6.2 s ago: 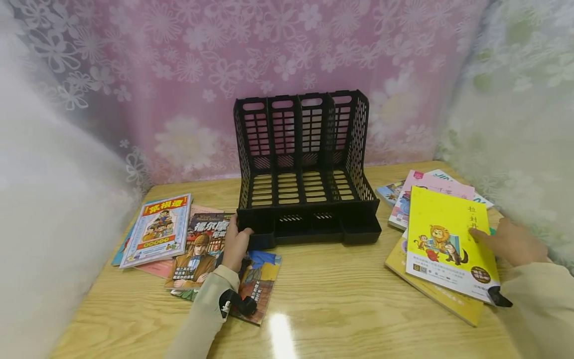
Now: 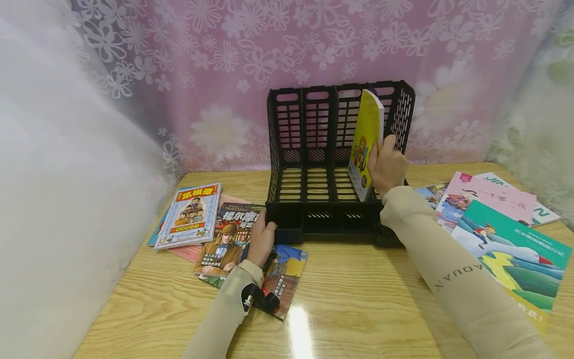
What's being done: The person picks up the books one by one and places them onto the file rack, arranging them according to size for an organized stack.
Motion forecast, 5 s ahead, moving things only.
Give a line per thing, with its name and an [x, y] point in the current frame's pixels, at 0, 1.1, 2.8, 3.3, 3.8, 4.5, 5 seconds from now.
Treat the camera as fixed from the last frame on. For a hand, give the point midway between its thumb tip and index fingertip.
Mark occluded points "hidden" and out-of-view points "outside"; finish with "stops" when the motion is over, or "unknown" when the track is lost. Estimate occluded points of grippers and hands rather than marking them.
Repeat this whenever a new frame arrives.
teal and gold book: [502, 258] [502, 258] hidden hidden [486, 262] [484, 213] [467, 193]
right hand: [384, 145] [375, 156] unknown

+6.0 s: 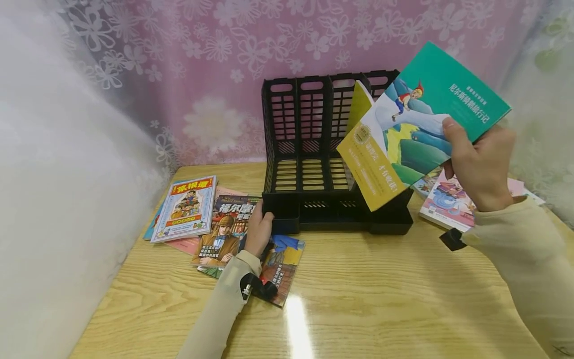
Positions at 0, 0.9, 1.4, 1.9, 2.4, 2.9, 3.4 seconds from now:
teal and gold book: [417, 125] [381, 113] [369, 118] [364, 130] [359, 135] stops
left hand: [273, 203] [275, 218] [275, 216] [275, 218] [274, 217] stops
right hand: [451, 117] [406, 101] [391, 109] [387, 115] [373, 145] [365, 171] [367, 170]

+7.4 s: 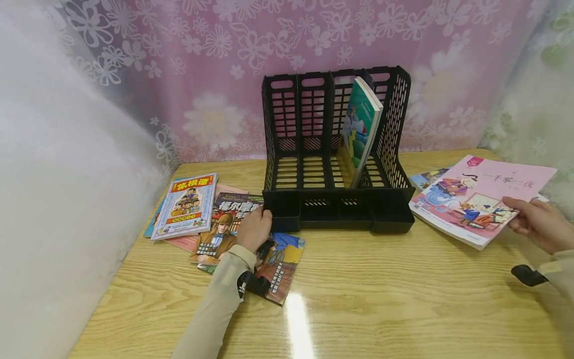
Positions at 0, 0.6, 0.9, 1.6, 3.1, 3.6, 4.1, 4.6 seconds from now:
pink storybook: [480, 196] [485, 168] [489, 156] [488, 128] [431, 118] [414, 119] [399, 129] [398, 128]
right hand: [506, 199] [511, 171] [511, 161] [513, 139] [442, 124] [425, 126] [412, 141] [412, 145]

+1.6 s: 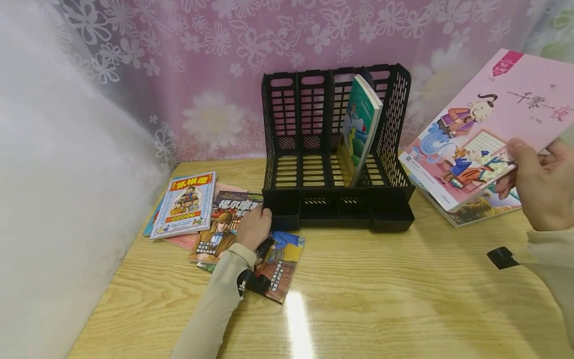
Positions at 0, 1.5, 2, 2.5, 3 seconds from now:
pink storybook: [489, 127] [431, 117] [414, 117] [399, 127] [398, 127]
right hand: [514, 137] [442, 123] [425, 124] [412, 139] [412, 143]

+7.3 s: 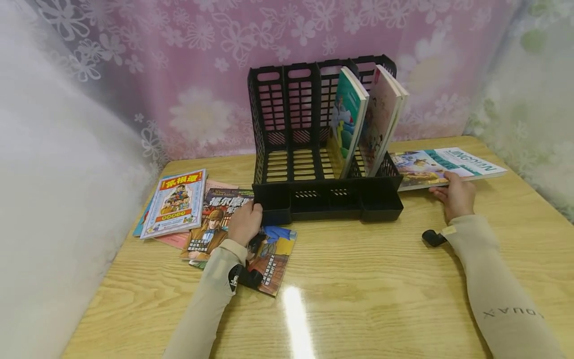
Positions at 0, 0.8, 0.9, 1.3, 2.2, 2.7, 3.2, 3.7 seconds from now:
white JINGDIAN book: [444, 167] [453, 144] [455, 140] [463, 120] [401, 114] [392, 106] [393, 103] [380, 124]

